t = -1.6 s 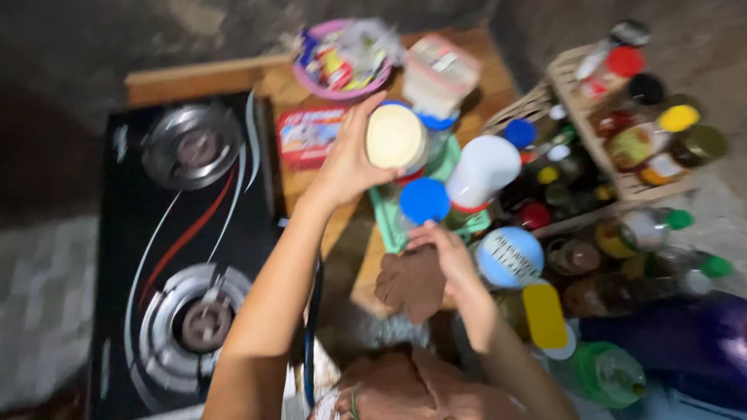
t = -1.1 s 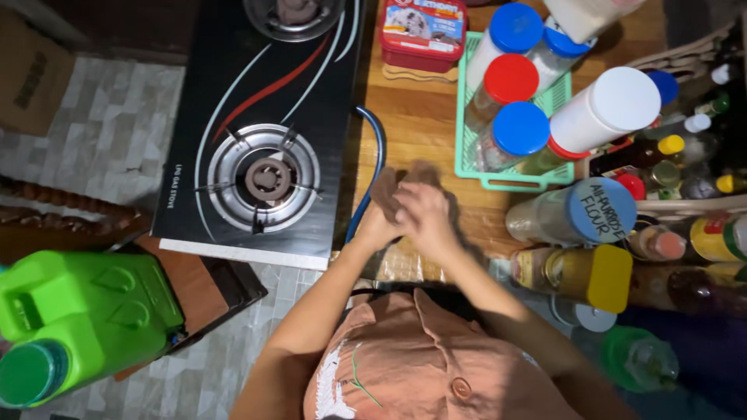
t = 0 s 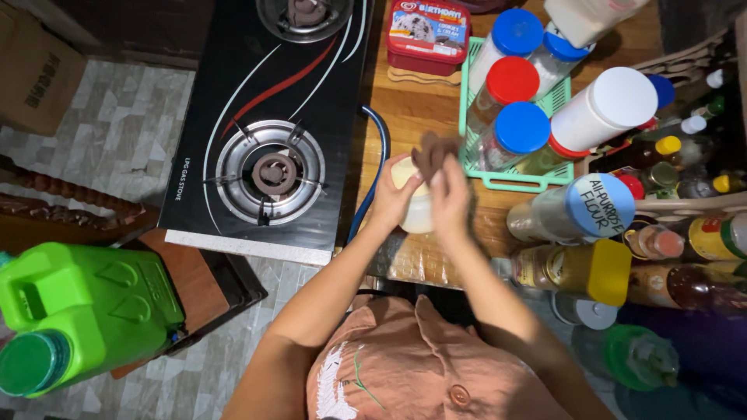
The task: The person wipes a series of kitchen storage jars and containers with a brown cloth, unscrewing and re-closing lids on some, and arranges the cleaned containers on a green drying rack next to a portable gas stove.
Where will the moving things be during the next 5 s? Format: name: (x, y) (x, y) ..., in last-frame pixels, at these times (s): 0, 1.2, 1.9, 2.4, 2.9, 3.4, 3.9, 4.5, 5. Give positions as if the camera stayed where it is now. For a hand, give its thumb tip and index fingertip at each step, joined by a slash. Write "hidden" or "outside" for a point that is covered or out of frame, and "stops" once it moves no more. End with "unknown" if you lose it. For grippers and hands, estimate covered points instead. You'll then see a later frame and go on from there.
translucent plastic jar (cream-lidded): (418, 211) (435, 181) (452, 212) (432, 188) (425, 194) (442, 207) (431, 207) (416, 176) (430, 186)
cream round screw lid: (406, 174) (414, 149) (451, 179) (435, 150) (429, 140) (433, 168) (438, 196) (427, 149) (430, 140)
brown cloth: (434, 154) (408, 213) (454, 229) (477, 167) (461, 147) (462, 163) (455, 167) (449, 192) (455, 199)
left hand: (423, 177)/(407, 154) (423, 156)/(393, 133) (445, 213)/(444, 151) (425, 167)/(411, 144) (430, 185)/(415, 141) (451, 208)/(432, 156) (444, 229)/(428, 164) (432, 179)/(399, 151) (417, 167)/(418, 150)
right hand: (442, 177)/(447, 163) (450, 180)/(422, 167) (481, 166)/(443, 164) (464, 173)/(468, 162) (436, 171)/(483, 147) (448, 172)/(482, 139) (450, 162)/(451, 151) (450, 195)/(457, 180) (466, 161)/(440, 151)

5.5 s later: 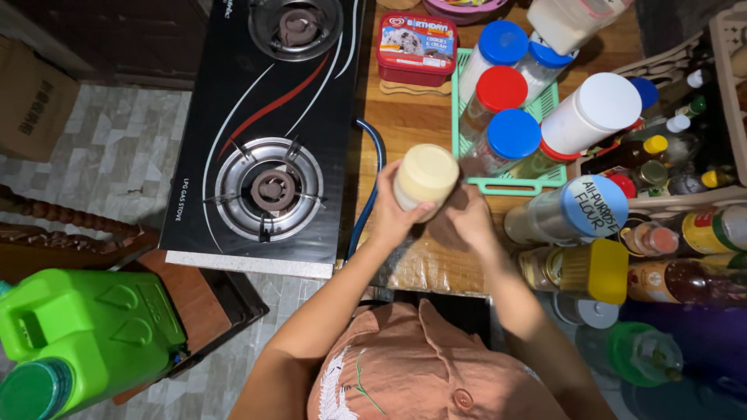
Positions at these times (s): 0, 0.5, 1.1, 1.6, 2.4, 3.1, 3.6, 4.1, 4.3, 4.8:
translucent plastic jar (cream-lidded): (417, 197) (421, 217) (442, 194) (433, 208) (438, 197) (432, 213) (429, 213) (429, 212) (424, 213) (430, 217)
cream round screw lid: (428, 170) (427, 187) (441, 166) (433, 183) (388, 174) (426, 184) (429, 185) (439, 178) (437, 184) (445, 190)
brown cloth: (449, 216) (448, 222) hidden hidden hidden hidden hidden hidden (448, 246) (448, 249)
left hand: (435, 202)/(397, 159) (428, 224)/(424, 155) (450, 216)/(437, 172) (431, 210)/(420, 133) (353, 164)/(397, 164) (441, 210)/(420, 163) (437, 218)/(432, 137) (450, 204)/(439, 148) (405, 180)/(394, 124) (415, 192)/(403, 113)
right hand: (442, 205)/(453, 178) (421, 229)/(440, 176) (431, 207)/(463, 167) (416, 224)/(455, 177) (418, 221)/(460, 177) (418, 229)/(449, 185) (417, 232)/(452, 190) (420, 227)/(444, 193) (424, 233)/(439, 197) (429, 236)/(447, 191)

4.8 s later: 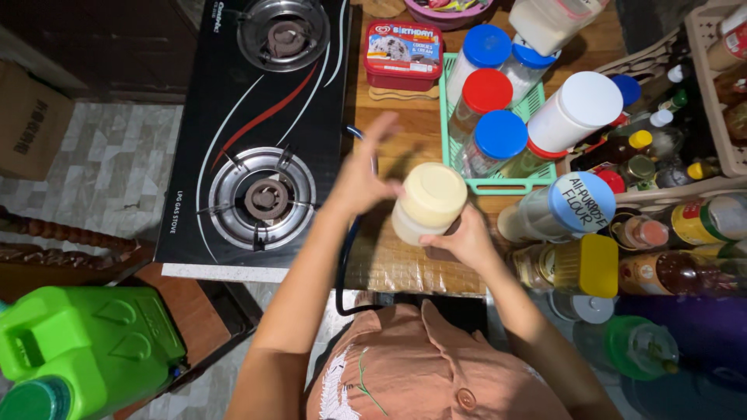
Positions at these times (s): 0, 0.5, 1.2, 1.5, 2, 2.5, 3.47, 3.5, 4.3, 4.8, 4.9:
translucent plastic jar (cream-lidded): (421, 219) (440, 206) (471, 63) (488, 39) (500, 10) (482, 21) (478, 36) stops
cream round screw lid: (434, 191) (445, 171) (480, 23) outside outside outside (491, 8) stops
brown cloth: (440, 250) (453, 239) (477, 132) (488, 114) (535, 76) (554, 54) (436, 256) (435, 257) (384, 182) (430, 185) (423, 182)
clear rectangular bread flour container: (550, 23) (550, 23) (550, 23) (550, 23) (550, 23) (547, 14) (401, 212) (399, 216) (416, 207) (398, 209) (394, 206)
pink-rimmed clip lid labelled bread flour: (570, 6) (570, 6) (570, 6) (570, 6) (570, 6) outside (402, 203) (400, 208) (416, 202) (396, 193) (393, 196)
left hand: (405, 194)/(389, 117) (462, 199)/(435, 130) (496, 54)/outside (519, 22)/outside outside outside (384, 207)/(369, 190) (383, 213)/(367, 196) (391, 227)/(378, 188) (403, 210)/(372, 191) (404, 207)/(375, 192)
right hand: (420, 238)/(437, 193) (426, 223)/(447, 176) (487, 123)/(496, 110) (500, 85)/(505, 85) (553, 28)/(560, 12) (573, 1)/(565, 14) (425, 220)/(432, 190) (422, 224)/(428, 194) (384, 218)/(381, 204) (419, 208)/(430, 179) (407, 210)/(419, 180)

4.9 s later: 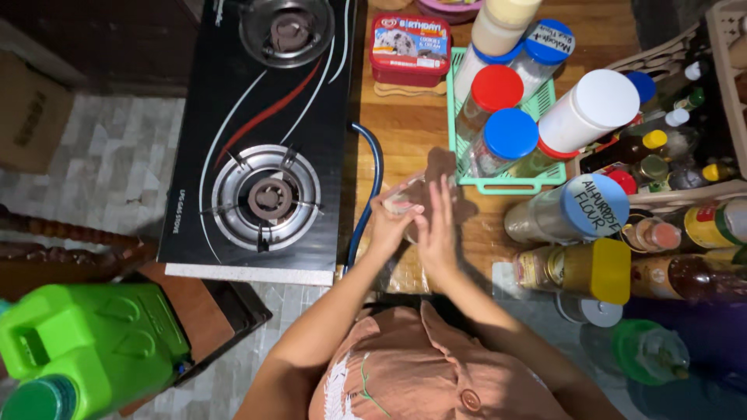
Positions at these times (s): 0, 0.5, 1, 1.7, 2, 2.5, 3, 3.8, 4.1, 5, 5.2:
brown cloth: (444, 184) (471, 158) (422, 206) (438, 164) (461, 181) (451, 248) (468, 243) (413, 195) (457, 219) (472, 257) (481, 252)
clear rectangular bread flour container: (409, 205) (426, 201) (411, 209) (425, 225) (433, 225) (409, 204) (422, 221) (423, 217) (423, 222) (425, 225) (429, 224)
pink-rimmed clip lid labelled bread flour: (407, 195) (411, 178) (401, 202) (410, 217) (419, 218) (398, 198) (421, 215) (423, 211) (423, 215) (425, 218) (428, 218)
left hand: (421, 208)/(391, 192) (413, 204)/(387, 181) (403, 194)/(393, 178) (406, 186)/(410, 180) (410, 183)/(415, 182) (373, 174)/(376, 175) (390, 212)/(371, 208) (392, 215)/(383, 209) (396, 214)/(392, 210) (398, 212)/(384, 210) (399, 211)/(382, 207)
right hand: (427, 212)/(440, 182) (464, 175)/(459, 165) (423, 216)/(418, 196) (456, 179)/(456, 172) (458, 166)/(441, 162) (453, 238)/(458, 228) (472, 216)/(479, 212) (419, 222)/(406, 200) (455, 211)/(468, 204) (461, 218)/(457, 219) (465, 213)/(466, 215)

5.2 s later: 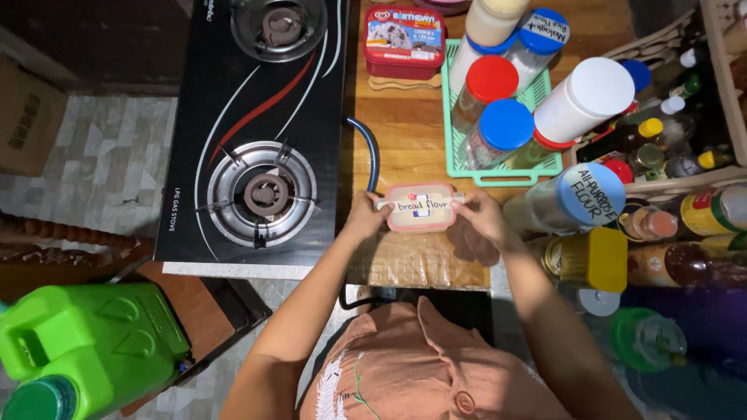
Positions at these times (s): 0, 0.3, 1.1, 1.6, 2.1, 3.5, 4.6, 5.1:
brown cloth: (473, 239) (437, 266) (428, 262) (448, 277) (455, 274) (463, 238) (450, 241) (497, 217)
clear rectangular bread flour container: (420, 212) (419, 205) (419, 205) (419, 205) (419, 205) (416, 206) (423, 209) (473, 153)
pink-rimmed clip lid labelled bread flour: (420, 207) (420, 204) (422, 201) (332, 195) (344, 227) (416, 200) (422, 204) (467, 147)
left hand: (391, 201)/(373, 198) (415, 172)/(405, 185) (424, 177)/(419, 171) (326, 177)/(337, 169) (354, 220)/(374, 216) (385, 196)/(371, 189) (405, 232)/(410, 175) (454, 181)/(428, 117)
right hand: (456, 201)/(458, 203) (435, 228)/(425, 234) (433, 224)/(425, 233) (420, 254)/(415, 252) (434, 245)/(427, 244) (455, 203)/(460, 204) (429, 233)/(450, 180) (477, 194)/(525, 135)

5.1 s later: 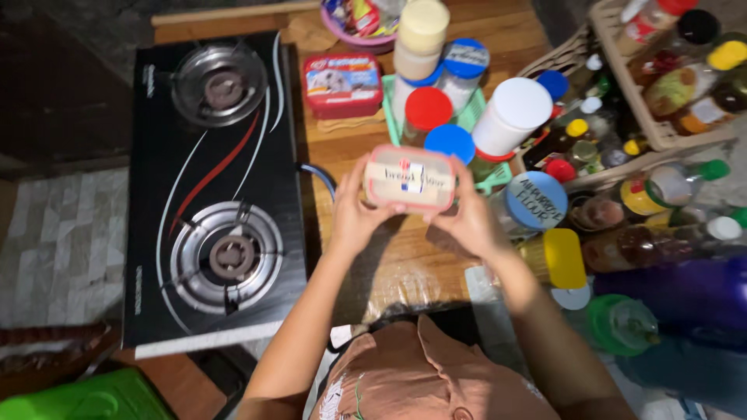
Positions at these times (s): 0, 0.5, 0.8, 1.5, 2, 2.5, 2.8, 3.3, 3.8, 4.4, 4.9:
brown cloth: (449, 237) (560, 117) (585, 64) (553, 82) hidden hidden hidden (465, 71) (349, 201) (348, 203) (403, 198)
clear rectangular bread flour container: (410, 187) (536, 29) outside (533, 26) (485, 62) (477, 72) (454, 72) stops
pink-rimmed clip lid labelled bread flour: (410, 178) (539, 12) outside (543, 24) (490, 59) hidden hidden hidden (443, 75) stops
blue-lidded jar labelled Malagkit Rice Flour: (462, 71) (462, 71) (462, 71) (477, 25) outside outside outside (390, 128) (364, 226) (373, 224) (364, 202)
left hand: (402, 212)/(367, 159) (511, 47)/outside outside (481, 49)/(470, 2) outside outside outside (405, 163)/(371, 94) (387, 244)/(326, 205) (389, 245)/(360, 208) (386, 210)/(340, 185)
right hand: (427, 220)/(456, 159) (541, 78)/outside (568, 32)/outside (538, 53)/(556, 45) (482, 76)/(513, 56) (472, 94)/(479, 73) (493, 63)/(494, 55) (475, 27)/(484, 35) (362, 206)/(351, 190) (350, 238)/(339, 225) (399, 206)/(402, 192)

